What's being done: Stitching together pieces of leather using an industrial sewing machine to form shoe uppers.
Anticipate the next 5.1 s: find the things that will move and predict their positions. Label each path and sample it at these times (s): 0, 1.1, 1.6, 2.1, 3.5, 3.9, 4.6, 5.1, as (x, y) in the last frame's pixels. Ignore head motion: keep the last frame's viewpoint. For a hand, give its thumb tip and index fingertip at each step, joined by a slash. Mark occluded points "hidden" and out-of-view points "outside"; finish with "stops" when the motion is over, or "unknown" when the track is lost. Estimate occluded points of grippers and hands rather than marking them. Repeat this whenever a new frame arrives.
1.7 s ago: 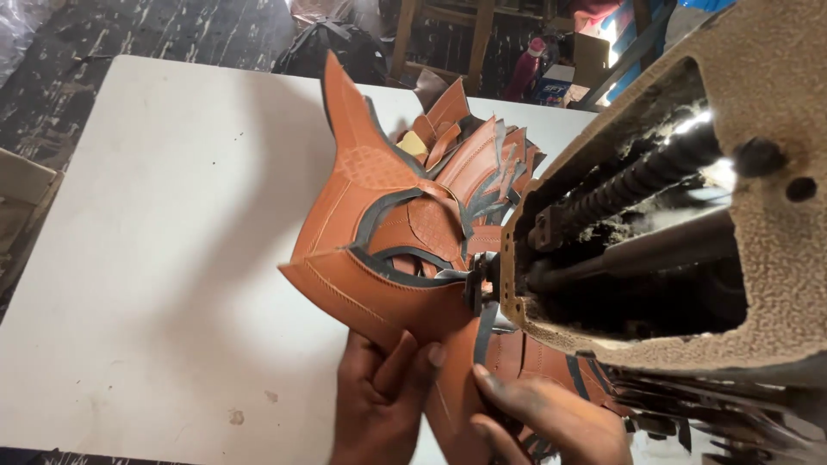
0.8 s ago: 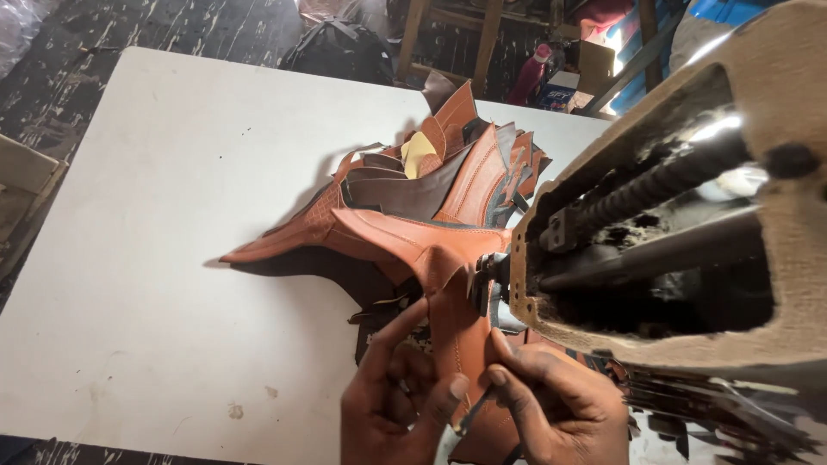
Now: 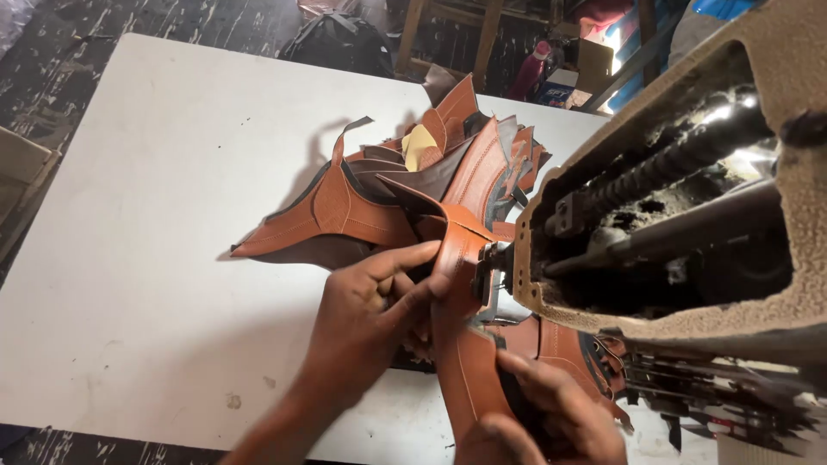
brown leather upper with black trim: (472, 381) (470, 343) (451, 299) (438, 265) (470, 257) (476, 222) (456, 173) (456, 173)
brown leather upper with black trim: hidden hidden hidden hidden hidden (525, 386) (479, 406) (470, 363)
left hand: (440, 288)/(440, 247) (436, 358)/(446, 264) (461, 280)/(453, 219) (448, 239)/(444, 212) (457, 337)/(428, 276) (454, 334)/(436, 252) (452, 334)/(442, 266) (479, 378)/(453, 370)
right hand: (493, 416)/(522, 364) (513, 410)/(508, 378) (487, 367)/(480, 330) (506, 345)/(490, 301) (491, 367)/(492, 338) (530, 339)/(563, 322) (490, 396)/(503, 350) (510, 415)/(509, 384)

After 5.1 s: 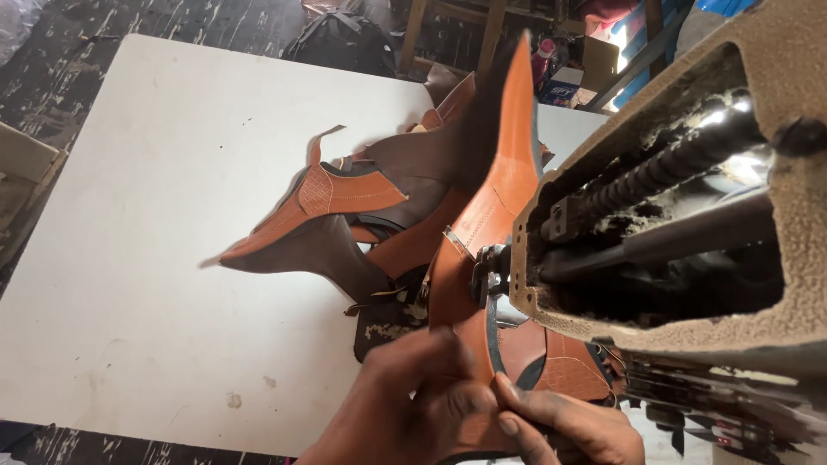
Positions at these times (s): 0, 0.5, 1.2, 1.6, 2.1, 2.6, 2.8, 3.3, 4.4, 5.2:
brown leather upper with black trim: (468, 362) (464, 347) (438, 275) (428, 262) (440, 285) (452, 290) (463, 276) (475, 228) (464, 149) (464, 149)
brown leather upper with black trim: hidden hidden hidden hidden hidden hidden hidden (522, 384) (468, 387) (458, 343)
left hand: (476, 377)/(450, 369) (459, 371)/(419, 351) (449, 254)/(446, 220) (435, 252)/(423, 228) (438, 329)/(426, 296) (453, 327)/(428, 295) (470, 363)/(421, 308) (454, 354)/(433, 277) (464, 353)/(436, 303) (446, 323)/(435, 247)
right hand: (509, 414)/(508, 383) (508, 402)/(506, 375) (486, 360)/(483, 324) (516, 353)/(492, 305) (502, 369)/(495, 328) (519, 402)/(515, 362) (506, 383)/(507, 356) (532, 343)/(558, 368) (510, 406)/(509, 378) (498, 391)/(503, 351)

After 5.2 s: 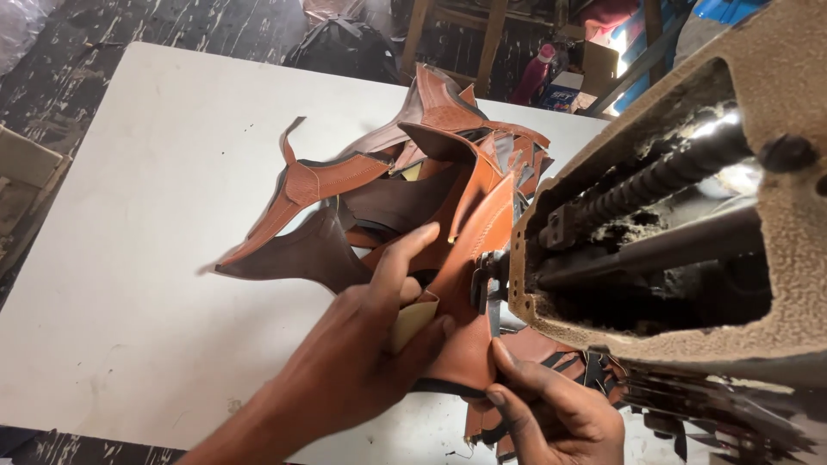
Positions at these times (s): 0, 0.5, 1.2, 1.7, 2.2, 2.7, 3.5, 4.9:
brown leather upper with thin strap: (300, 196) (300, 196) (300, 196) (300, 196) (300, 196) (300, 196) (346, 71) hidden
brown leather upper with black trim: (459, 342) (443, 283) (433, 294) (445, 307) (467, 266) (506, 195) (495, 201) (495, 201)
brown leather upper with black trim: hidden hidden hidden hidden hidden hidden (545, 376) (523, 413)
pile of stitched leather uppers: (498, 155) (498, 155) (498, 155) (498, 155) (498, 155) (498, 155) (458, 102) (412, 114)
left hand: (448, 321)/(438, 246) (459, 253)/(464, 213) (424, 313)/(418, 302) (459, 344)/(438, 305) (468, 274)/(437, 284) (506, 206)/(457, 198) (414, 169)/(428, 121) (474, 461)/(484, 441)
right hand: (498, 391)/(503, 351) (493, 374)/(484, 323) (513, 364)/(508, 328) (523, 407)/(516, 371) (497, 378)/(500, 348) (504, 354)/(495, 329) (583, 392)/(601, 371) (548, 442)/(585, 395)

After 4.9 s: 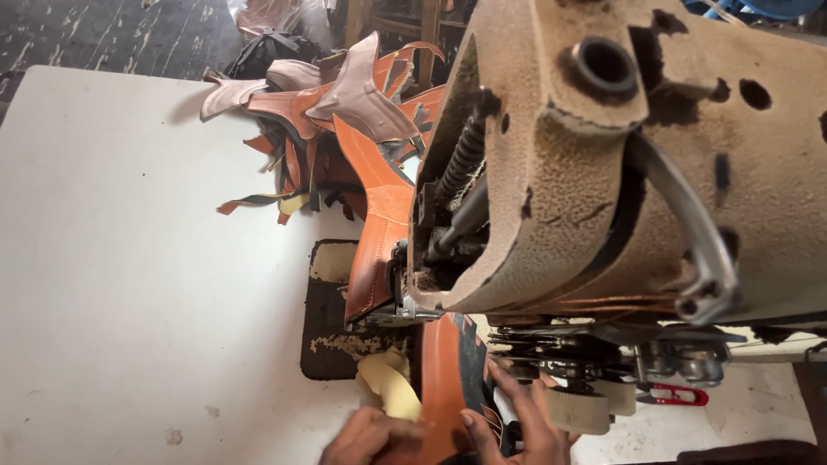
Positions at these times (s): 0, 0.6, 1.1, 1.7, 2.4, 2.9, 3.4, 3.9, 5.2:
brown leather upper with black trim: (446, 394) (353, 385) (332, 361) (340, 367) (324, 323) (297, 290) (286, 244) (276, 250) (333, 244)
left hand: (406, 446)/(415, 427) (363, 383)/(333, 316) (350, 334)/(316, 270) (347, 324)/(324, 261) (343, 347)/(357, 247) (336, 294)/(353, 255) (335, 249)/(362, 232) (328, 290)/(344, 259) (374, 370)/(344, 307)
right hand: (465, 416)/(492, 368) (409, 418)/(425, 360) (402, 384)/(411, 333) (429, 415)/(427, 390) (426, 389)/(423, 368) (400, 352)/(402, 326) (401, 335)/(384, 302) (420, 307)/(388, 269) (421, 351)/(419, 331)

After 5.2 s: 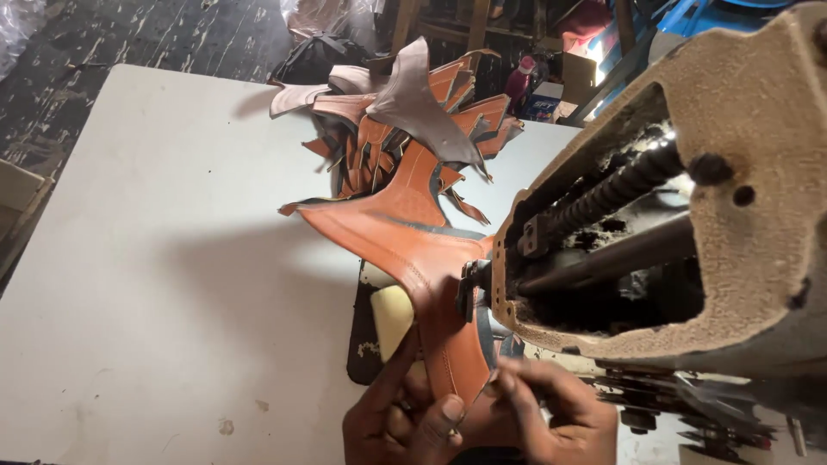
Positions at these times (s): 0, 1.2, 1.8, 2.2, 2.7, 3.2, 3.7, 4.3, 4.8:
brown leather upper with black trim: (439, 278) (432, 210) (432, 210) (432, 210) (432, 210) (432, 210) (432, 210) (432, 210) hidden
brown leather upper with black trim: hidden (462, 398) (457, 405) (435, 372) (412, 316) (395, 288) (414, 312) (439, 317) (465, 297)
brown leather upper with black trim: hidden hidden hidden (439, 446) (439, 446) (439, 446) hidden hidden (476, 458)
left hand: (456, 405)/(417, 331) (435, 350)/(416, 283) (454, 385)/(417, 265) (440, 388)/(435, 261) (439, 311)/(460, 263) (426, 293)/(451, 258) (443, 344)/(413, 296) (479, 435)/(440, 358) (460, 417)/(427, 333)
right hand: (497, 384)/(496, 362) (474, 406)/(490, 364) (501, 443)/(504, 418) (494, 423)/(483, 396) (479, 379)/(479, 343) (487, 371)/(474, 323) (480, 415)/(480, 357) (503, 424)/(494, 390) (493, 400)/(536, 378)

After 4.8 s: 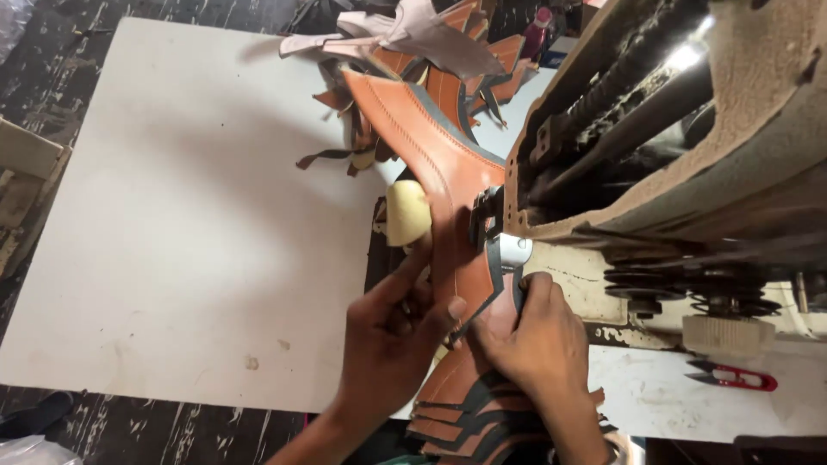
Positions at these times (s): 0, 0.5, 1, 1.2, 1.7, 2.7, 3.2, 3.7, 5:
brown leather upper with black trim: (459, 194) (468, 170) (469, 132) stops
brown leather upper with black trim: (472, 362) (480, 382) (454, 347) (453, 334) (433, 291) (416, 187) (423, 222) (439, 233) (446, 187)
brown leather upper with black trim: hidden hidden hidden hidden (481, 278) (481, 278) (481, 278) hidden (458, 299)
left hand: (455, 309)/(424, 237) (440, 264)/(437, 192) (437, 258)/(415, 194) (441, 268)/(414, 189) (433, 290)/(453, 191) (436, 179)/(469, 152) (437, 241)/(430, 203) (471, 268)/(424, 223) (419, 226)/(425, 197)
right hand: (489, 314)/(530, 294) (495, 376)/(528, 345) (481, 333)/(486, 294) (494, 351)/(493, 326) (495, 334)/(487, 305) (493, 275)/(479, 233) (521, 263)/(487, 206) (509, 312)/(499, 284) (470, 339)/(496, 280)

